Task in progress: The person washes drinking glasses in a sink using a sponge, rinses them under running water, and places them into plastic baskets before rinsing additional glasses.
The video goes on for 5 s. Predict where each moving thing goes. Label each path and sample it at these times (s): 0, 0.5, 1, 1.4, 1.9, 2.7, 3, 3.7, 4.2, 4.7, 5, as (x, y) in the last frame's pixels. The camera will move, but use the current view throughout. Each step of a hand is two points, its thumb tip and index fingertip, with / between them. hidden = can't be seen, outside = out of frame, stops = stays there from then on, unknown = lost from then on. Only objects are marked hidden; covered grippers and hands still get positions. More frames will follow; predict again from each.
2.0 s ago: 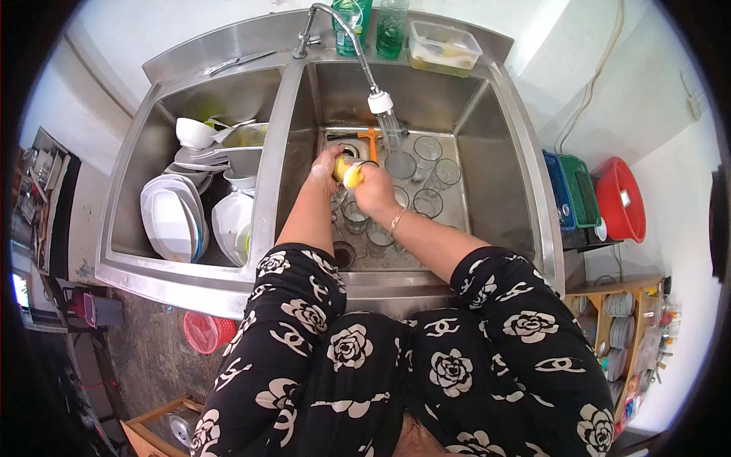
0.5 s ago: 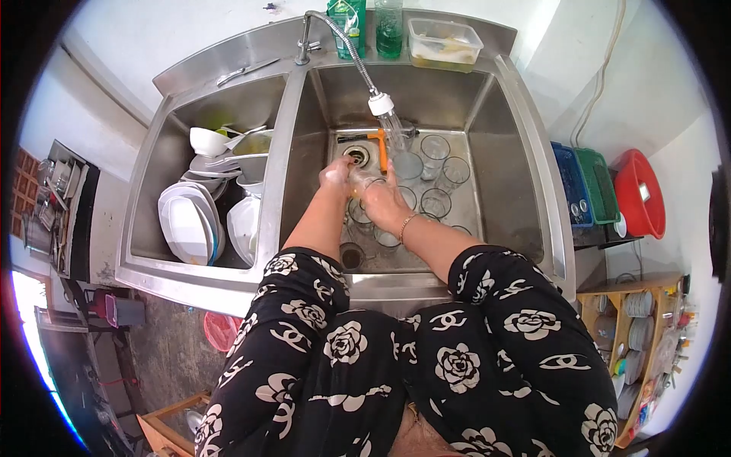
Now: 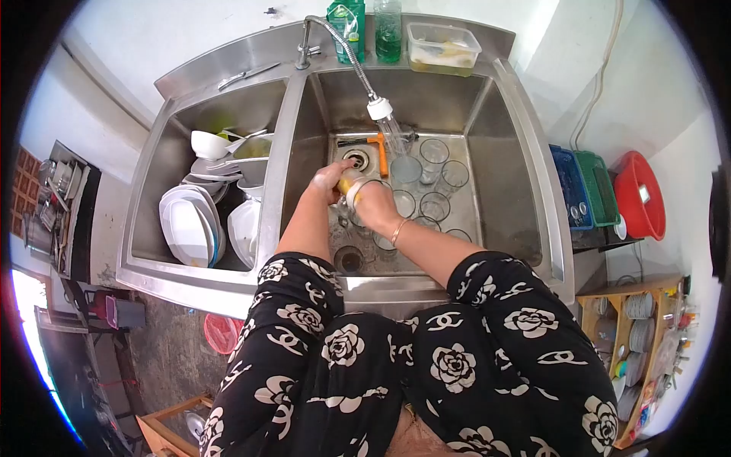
yellow sponge: (348, 185) (348, 174) (353, 191) (353, 193) (398, 169) (373, 160) (365, 168) (423, 151) (364, 202) (488, 176) (473, 198)
clear drinking glass: (358, 186) (356, 177) (361, 183) (355, 191) (371, 205) (367, 177) (364, 178) (378, 184) (359, 185) (475, 180) (478, 202)
left hand: (353, 161)/(355, 168) (344, 152)/(352, 153) (347, 155)/(352, 157) (353, 170)/(357, 175) (380, 187)/(389, 194) (361, 146)/(376, 142) (372, 150)/(382, 153) (393, 167)/(403, 175) (357, 159)/(361, 161) (339, 234)/(327, 223) (367, 279)/(343, 262)
right hand: (357, 196)/(353, 190) (356, 188)/(351, 177) (361, 187)/(356, 182) (360, 196)/(360, 195) (402, 172)/(396, 170) (376, 171)/(381, 137) (386, 159)/(389, 148) (405, 155)/(402, 153) (369, 207)/(370, 193) (488, 190)/(486, 182) (484, 199)/(482, 197)

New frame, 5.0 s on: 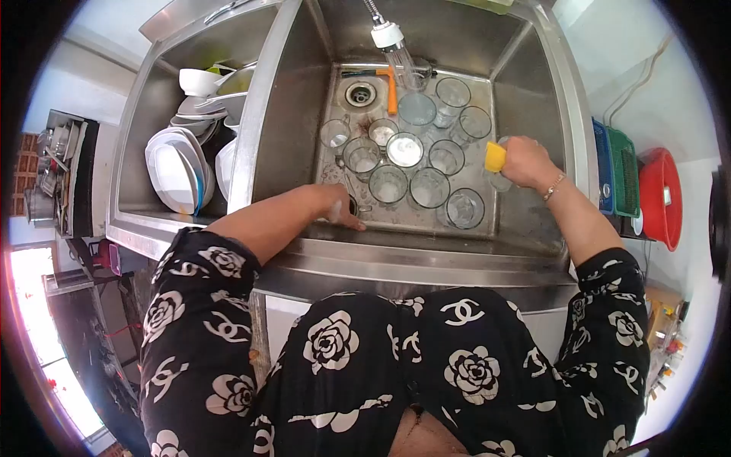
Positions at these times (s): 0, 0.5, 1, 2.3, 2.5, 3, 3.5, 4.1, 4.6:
yellow sponge: (495, 158) (467, 157) (463, 159) (444, 94) (432, 94) (456, 93) (460, 89) (464, 88) (466, 86)
clear drinking glass: (500, 167) (477, 175) (481, 170) stops
clear glass mug with handle: (349, 207) (349, 209) (338, 207) (395, 79) (387, 77) (398, 74) (403, 97) (407, 95) (386, 70)
left hand: (358, 237)/(333, 213) (354, 224)/(343, 198) (328, 216)/(333, 191) (423, 97)/(395, 68) (407, 93)/(375, 65) (418, 91)/(389, 67) (406, 82)/(399, 84) (418, 81)/(413, 78) (405, 75)/(375, 60)
right hand: (507, 162)/(506, 159) (475, 166)/(479, 165) (477, 170)/(480, 167) (428, 91)/(433, 95) (418, 96)/(421, 97) (439, 92)/(442, 96) (444, 87)/(445, 88) (446, 85)/(447, 88) (450, 83)/(450, 85)

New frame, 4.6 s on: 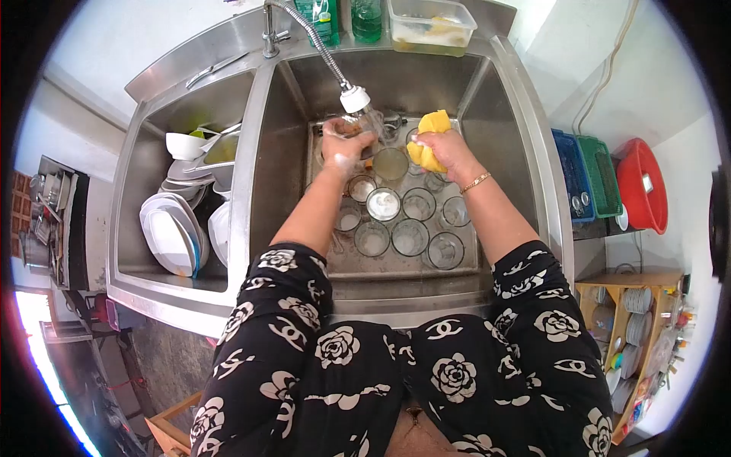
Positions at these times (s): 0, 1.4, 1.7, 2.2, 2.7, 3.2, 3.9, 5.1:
yellow sponge: (431, 138) (429, 139) (428, 137) (430, 137) (428, 138) (429, 138) (430, 137) (416, 130)
clear glass mug with handle: (358, 131) (367, 158) (358, 133) (364, 136) (345, 147) (360, 142) (370, 145) (373, 145)
left hand: (375, 135)/(347, 122) (379, 144)/(364, 134) (377, 140)/(350, 121) (382, 143)/(357, 120) (334, 129)/(351, 140) (379, 147)/(358, 126) (369, 135)/(368, 133) (353, 124)/(372, 125)
right hand: (416, 138)/(417, 139) (414, 138)/(416, 140) (414, 137)/(416, 139) (416, 135)/(418, 138) (414, 138)/(417, 139) (415, 137)/(418, 139) (416, 135)/(418, 137) (398, 125)/(409, 122)

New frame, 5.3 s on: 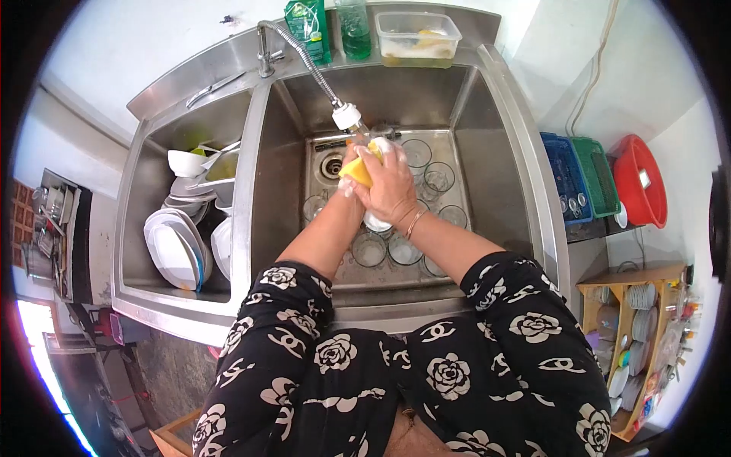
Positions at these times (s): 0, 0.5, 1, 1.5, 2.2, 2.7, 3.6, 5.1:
yellow sponge: (359, 168) (411, 122) (369, 182) (336, 170) (334, 192) (334, 185) (369, 191) (329, 147)
clear glass mug with handle: (380, 155) (389, 173) (355, 180) (346, 161) (350, 181) (342, 179) (365, 199) (340, 158)
left hand: (355, 141)/(381, 137) (382, 142)/(390, 144) (355, 153)/(367, 159) (335, 148)/(351, 150) (344, 157)/(356, 163) (339, 155)/(348, 161) (365, 168)/(384, 175) (325, 137)/(344, 137)
right hand: (349, 182)/(362, 146) (406, 109)/(422, 107) (369, 188)/(366, 185) (329, 182)/(331, 169) (339, 196)/(334, 183) (338, 201)/(334, 176) (358, 163)/(358, 171) (331, 153)/(341, 141)

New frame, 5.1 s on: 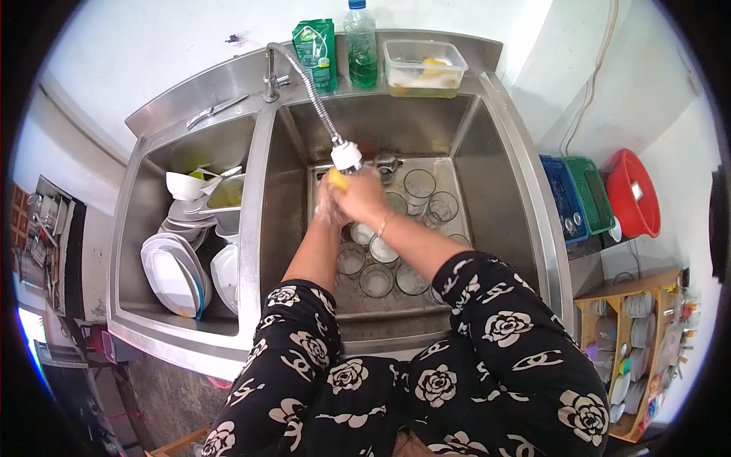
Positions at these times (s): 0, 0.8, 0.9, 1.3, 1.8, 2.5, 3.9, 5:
yellow sponge: (338, 181) (347, 189) (353, 183) (347, 197) (386, 137) (397, 57) (418, 55) (418, 55)
clear glass mug with handle: (346, 190) (355, 190) (348, 194) (342, 197) (349, 199) (341, 201) (376, 216) (339, 218)
flexible faucet with white spray head: (346, 155) (346, 155) (332, 168) (320, 176) (320, 176) (320, 176) (322, 116) (327, 170)
left hand: (331, 169)/(350, 169) (323, 174)/(347, 169) (324, 175)/(348, 171) (334, 176)/(352, 177) (338, 180)/(351, 182) (335, 182)/(345, 184) (385, 193)/(388, 196) (326, 204)/(343, 209)
right hand: (337, 185)/(347, 173) (337, 194)/(357, 171) (342, 186)/(359, 170) (344, 207)/(348, 182) (385, 140)/(378, 128) (399, 45)/(404, 42) (304, 107)/(315, 113) (319, 143)/(322, 151)

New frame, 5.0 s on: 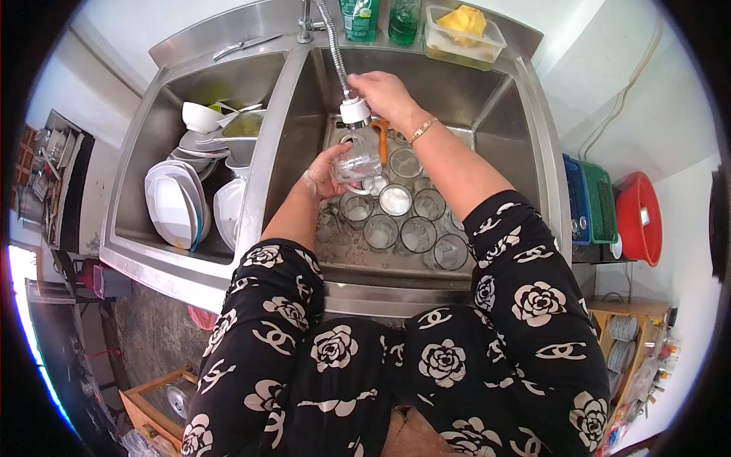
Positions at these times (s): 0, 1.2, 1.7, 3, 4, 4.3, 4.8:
left hand: (347, 143)/(363, 153) (343, 129)/(359, 133) (345, 134)/(359, 138) (353, 146)/(363, 154) (347, 131)/(349, 142) (348, 135)/(351, 152) (348, 130)/(357, 135)
right hand: (352, 82)/(352, 91) (344, 172)/(337, 163) (353, 176)/(350, 168) (356, 144)/(356, 163) (367, 137)/(363, 141) (357, 130)/(348, 140) (367, 128)/(374, 133)

